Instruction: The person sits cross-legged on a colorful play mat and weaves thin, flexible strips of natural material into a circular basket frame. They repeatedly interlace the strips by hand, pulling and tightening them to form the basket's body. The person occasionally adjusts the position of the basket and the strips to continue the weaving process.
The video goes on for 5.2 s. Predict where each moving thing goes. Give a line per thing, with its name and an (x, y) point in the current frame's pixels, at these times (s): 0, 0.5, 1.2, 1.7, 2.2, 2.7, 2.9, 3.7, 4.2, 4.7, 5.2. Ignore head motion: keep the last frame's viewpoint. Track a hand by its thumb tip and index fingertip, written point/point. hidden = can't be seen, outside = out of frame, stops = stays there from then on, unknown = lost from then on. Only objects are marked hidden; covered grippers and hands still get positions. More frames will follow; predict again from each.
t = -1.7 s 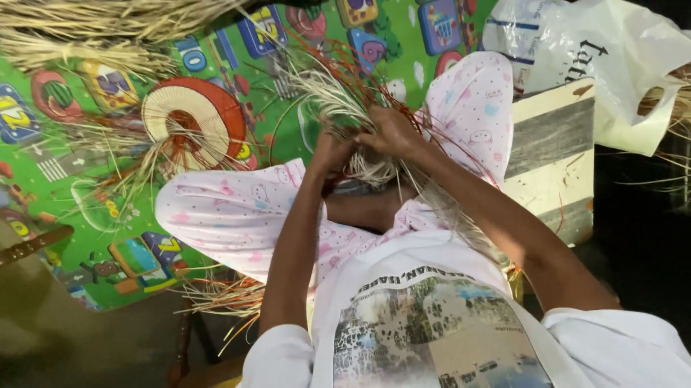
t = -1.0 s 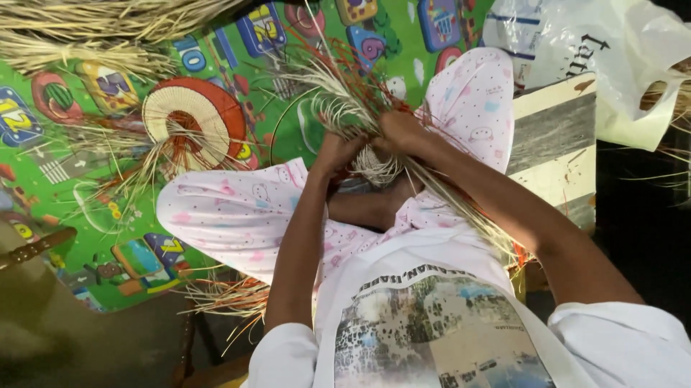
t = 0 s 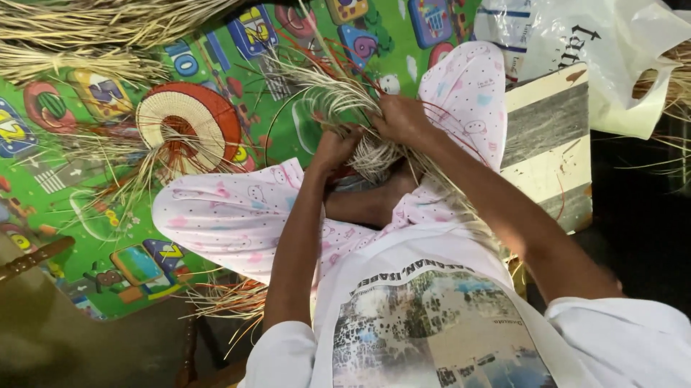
left hand: (359, 130)/(358, 140) (363, 133)/(356, 134) (367, 129)/(362, 126) (373, 126)/(362, 131) (369, 117)/(361, 129) (370, 129)/(365, 124) (374, 127)/(364, 128) (373, 123)/(366, 124) (376, 128)/(366, 128) (374, 128)/(373, 126) (376, 119)/(370, 122)
right hand: (373, 129)/(391, 130) (355, 135)/(364, 127) (355, 131)/(357, 115) (374, 135)/(373, 125) (359, 121)/(357, 108) (380, 135)/(394, 137) (361, 118)/(368, 120) (367, 124)/(374, 116) (361, 108)/(361, 93) (378, 137)/(393, 134) (363, 110)/(371, 106)

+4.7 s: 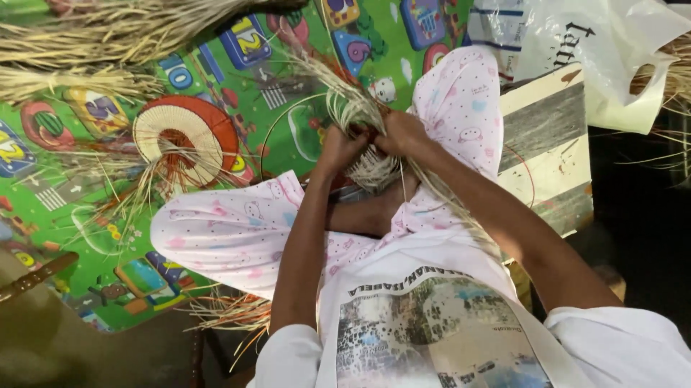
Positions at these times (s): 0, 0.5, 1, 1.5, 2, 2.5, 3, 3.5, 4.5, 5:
left hand: (368, 136)/(367, 135) (371, 128)/(364, 131) (374, 132)/(370, 135) (374, 133)/(370, 131) (370, 128)/(367, 128) (372, 115)/(356, 120) (368, 121)/(368, 126) (378, 127)/(374, 126) (371, 121)/(362, 134) (376, 120)/(370, 127)
right hand: (373, 144)/(388, 140) (356, 120)/(364, 116) (372, 123)/(383, 124) (363, 127)/(380, 124) (375, 134)/(385, 128) (373, 120)/(379, 109) (366, 140)/(366, 128) (368, 111)/(373, 103) (373, 121)/(386, 116) (368, 109)/(375, 101)

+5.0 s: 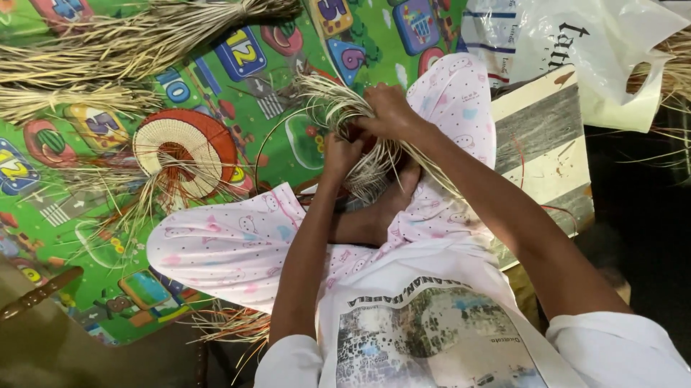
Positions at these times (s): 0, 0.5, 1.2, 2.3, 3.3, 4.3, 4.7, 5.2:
right hand: (361, 122)/(368, 114) (383, 119)/(372, 106) (368, 124)/(361, 113) (367, 123)/(374, 117) (373, 125)/(388, 122) (376, 122)/(385, 119) (373, 129)/(386, 118) (370, 123)/(371, 100)

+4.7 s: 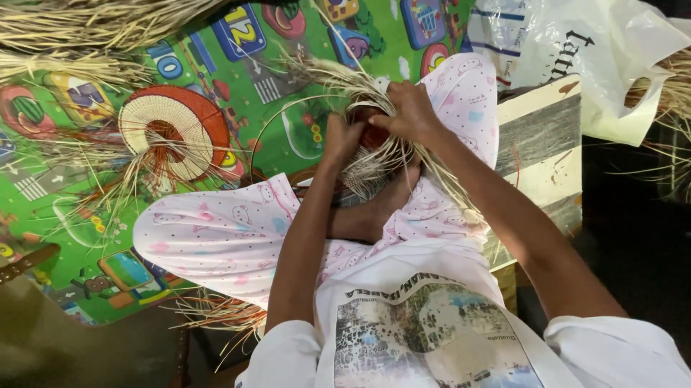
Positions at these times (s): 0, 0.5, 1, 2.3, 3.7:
partly woven red basket with long straw strands: (374, 134) (375, 134) (381, 130) (384, 146) (405, 150)
left hand: (374, 124)/(364, 132) (373, 119)/(365, 130) (364, 111)/(363, 107) outside (267, 15)/(270, 27)
right hand: (377, 124)/(391, 114) (375, 117)/(377, 94) (397, 117)/(392, 71) (441, 135)/(443, 129) (450, 183)/(451, 152)

